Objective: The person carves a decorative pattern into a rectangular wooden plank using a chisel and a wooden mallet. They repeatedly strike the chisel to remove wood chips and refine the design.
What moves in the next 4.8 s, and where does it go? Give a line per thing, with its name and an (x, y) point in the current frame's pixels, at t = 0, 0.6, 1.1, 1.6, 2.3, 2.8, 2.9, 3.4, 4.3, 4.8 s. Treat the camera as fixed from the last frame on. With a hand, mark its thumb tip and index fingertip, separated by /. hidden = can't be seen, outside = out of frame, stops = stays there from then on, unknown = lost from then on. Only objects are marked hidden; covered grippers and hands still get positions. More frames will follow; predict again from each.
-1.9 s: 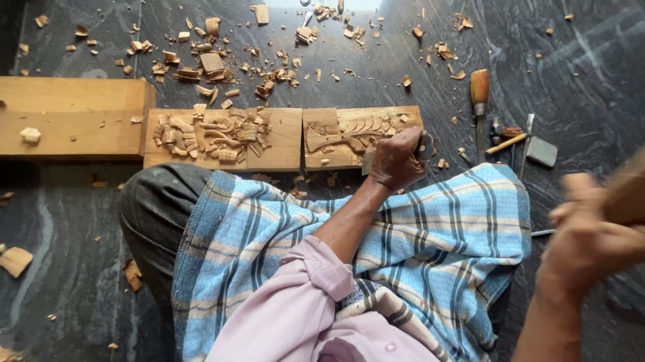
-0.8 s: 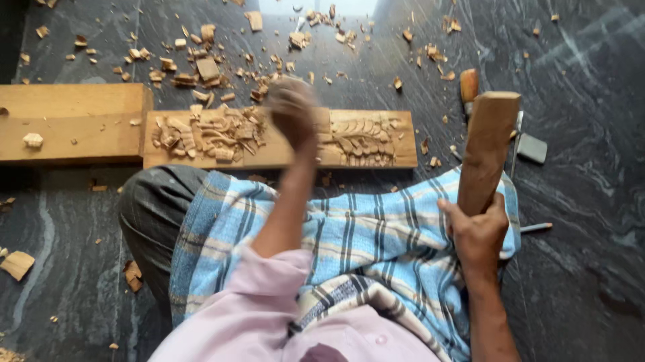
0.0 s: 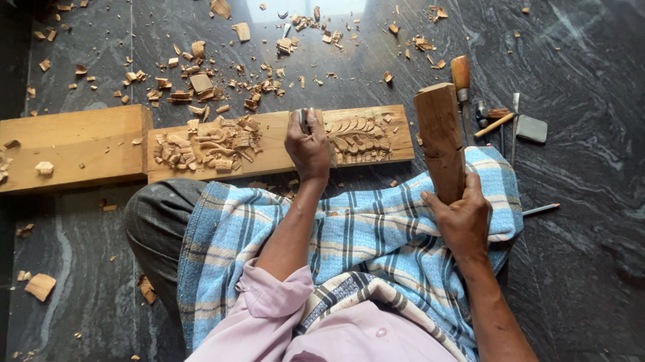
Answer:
wooden block mallet: (441, 143) (442, 144) (622, 105) (400, 90) (487, 137) (491, 138) (499, 141) (511, 142) (522, 125) (442, 146)
flat steel chisel blade: (305, 123) (328, 138) (343, 139) (347, 148) (312, 140) (394, 127) (398, 151) (401, 154) (395, 153) (385, 152)
left hand: (312, 113)/(316, 121) (334, 138)/(338, 136) (344, 139)/(344, 140) (354, 146)/(353, 145) (308, 106)/(312, 115) (388, 126)/(393, 119) (411, 141)/(415, 128) (415, 153)/(415, 134) (412, 146)/(408, 148) (410, 154)/(401, 146)
right hand: (425, 192)/(452, 178) (427, 193)/(453, 180) (504, 125)/(533, 115) (411, 143)/(428, 132) (453, 185)/(477, 178) (453, 186)/(478, 182) (457, 187)/(481, 184) (462, 188)/(487, 188) (452, 182)/(488, 143) (436, 191)/(472, 152)

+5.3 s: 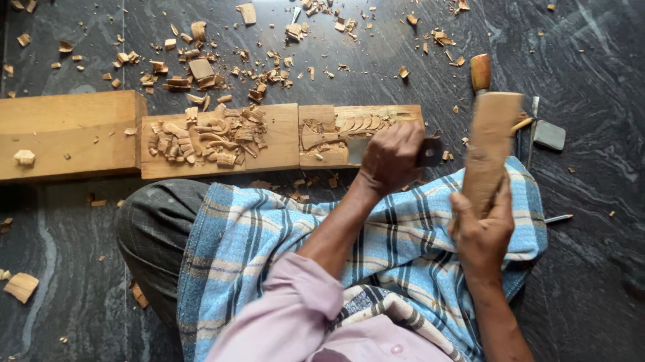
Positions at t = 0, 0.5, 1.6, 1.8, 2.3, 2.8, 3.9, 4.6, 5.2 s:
wooden block mallet: (490, 153) (555, 180) (563, 143) (446, 163) (488, 151) (479, 152) (468, 144) (469, 144) (556, 168)
flat steel chisel blade: (395, 152) (405, 162) (396, 157) (400, 151) (301, 85) (307, 85) (337, 106) (340, 99) (421, 154)
left hand: (428, 143)/(419, 134) (426, 158)/(424, 153) (417, 159)/(413, 151) (413, 144)/(410, 138) (319, 76)/(322, 70) (297, 53)/(302, 55) (329, 81)/(327, 78) (360, 100)/(362, 91) (436, 155)/(443, 131)
right hand: (453, 196)/(491, 167) (518, 220)/(543, 209) (492, 186)/(529, 165) (454, 198)/(496, 166) (465, 187)/(483, 168) (462, 190)/(486, 168) (453, 185)/(479, 160) (453, 185)/(480, 161) (510, 203)/(527, 204)

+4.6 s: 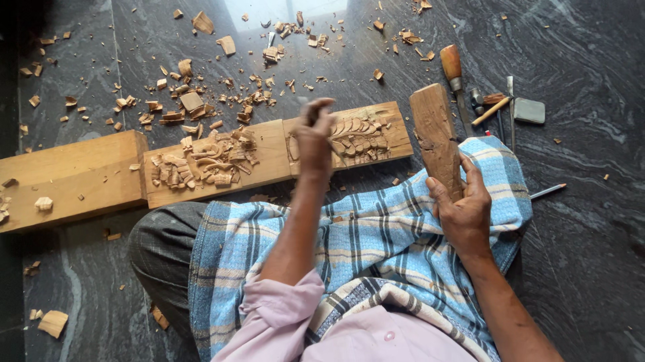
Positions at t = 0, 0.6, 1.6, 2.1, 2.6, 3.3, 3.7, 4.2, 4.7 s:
wooden block mallet: (437, 141) (523, 151) (558, 130) (448, 155) (451, 146) (597, 162) (551, 131) (515, 141) (598, 155)
flat steel chisel blade: (313, 117) (400, 157) (397, 158) (394, 160) (387, 157) (398, 155) (396, 157) stops
left hand: (332, 114)/(333, 106) (415, 155)/(417, 132) (409, 155)/(413, 142) (410, 159)/(414, 146) (405, 154)/(407, 143) (415, 151)/(418, 134) (411, 156)/(416, 141) (409, 160)/(416, 143) (423, 150)/(422, 142)
right hand: (429, 182)/(452, 155) (486, 192)/(504, 190) (482, 176)/(529, 151) (458, 181)/(492, 147) (450, 185)/(484, 149) (551, 177)/(569, 169) (500, 174)/(559, 149) (462, 176)/(497, 143) (579, 172)/(576, 175)

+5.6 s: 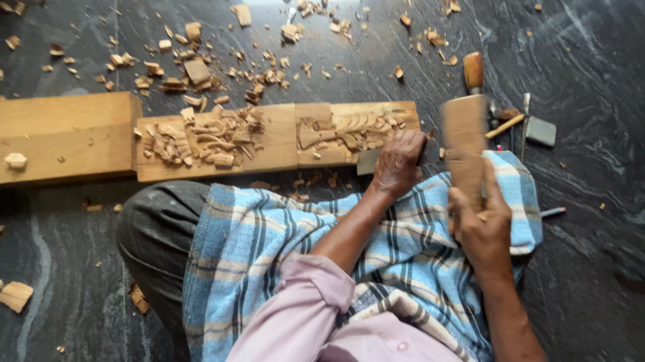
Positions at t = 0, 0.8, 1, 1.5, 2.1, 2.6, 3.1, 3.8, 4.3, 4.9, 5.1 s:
wooden block mallet: (466, 153) (501, 146) (514, 143) (516, 142) (463, 147) (430, 95) (413, 94) (490, 110) (502, 146) (490, 118) (491, 120)
flat steel chisel blade: (395, 157) (400, 154) (394, 156) (397, 150) (393, 150) (273, 99) (245, 116) (188, 213) (155, 207) (262, 189) (256, 186)
left hand: (416, 161)/(424, 144) (411, 153)/(415, 145) (408, 155)/(414, 144) (410, 154)/(416, 139) (408, 147)/(414, 136) (286, 91)/(292, 87) (259, 111)/(264, 105) (237, 199)/(229, 177) (205, 195)/(187, 173) (292, 184)/(287, 184) (291, 208)/(281, 204)
right hand: (460, 194)/(491, 160) (477, 190)/(515, 155) (483, 187)/(525, 158) (472, 185)/(511, 155) (448, 187)/(483, 157) (411, 134)/(432, 130) (413, 136)/(429, 125) (473, 165)/(505, 162) (492, 192)/(525, 182) (483, 168)/(511, 154) (482, 170)/(512, 155)

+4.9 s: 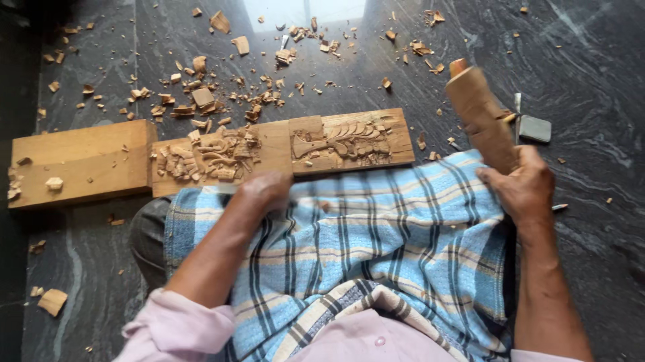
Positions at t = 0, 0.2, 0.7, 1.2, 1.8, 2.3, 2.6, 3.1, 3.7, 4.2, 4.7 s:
wooden block mallet: (483, 121) (484, 122) (508, 126) (592, 160) (544, 173) (540, 178) (542, 176) (538, 176) (503, 144) (506, 140) (525, 150)
flat steel chisel blade: (260, 201) (256, 199) (290, 211) (402, 114) (464, 130) (442, 147) (409, 155) (406, 157) (407, 153) (404, 153) (410, 162)
left hand: (288, 195)/(285, 196) (289, 219)/(281, 215) (303, 221)/(304, 220) (396, 122)/(400, 118) (458, 137)/(466, 119) (468, 150)/(471, 120) (440, 156)/(438, 122) (432, 152)/(432, 122) (424, 153)/(430, 127) (424, 152)/(428, 128) (433, 163)/(437, 139)
right hand: (480, 172)/(509, 156) (479, 175)/(510, 157) (497, 177)/(536, 163) (526, 201)/(536, 197) (497, 204)/(503, 202) (497, 206)/(505, 203) (495, 206)/(503, 203) (496, 202)/(512, 193) (468, 180)/(499, 146) (472, 170)/(486, 152) (497, 176)/(544, 142)

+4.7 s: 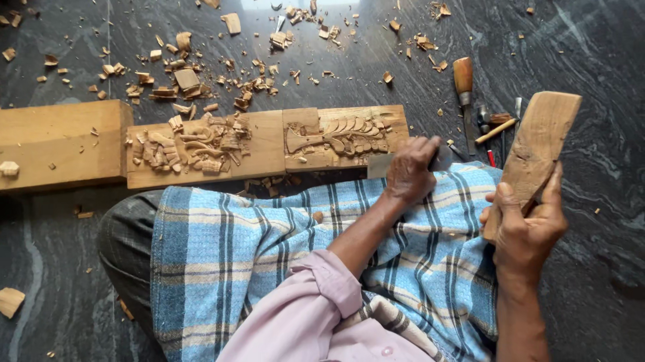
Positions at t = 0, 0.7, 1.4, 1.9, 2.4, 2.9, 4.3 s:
wooden block mallet: (532, 159) (503, 160) (471, 163) (470, 166) (510, 174) (579, 157) (477, 161)
flat steel chisel blade: (408, 162) (403, 157) (394, 157) (394, 160) (399, 167) (399, 158) (385, 158)
left hand: (431, 164)/(436, 141) (419, 159)/(428, 135) (418, 152)/(423, 132) (419, 151)/(423, 132) (423, 170)/(435, 156) (423, 154)/(427, 131) (411, 148)/(410, 133)
right hand: (503, 184)/(551, 151) (462, 191)/(496, 154) (467, 190)/(502, 156) (460, 193)/(499, 155) (490, 202)/(523, 167) (524, 195)/(569, 161) (455, 192)/(485, 158)

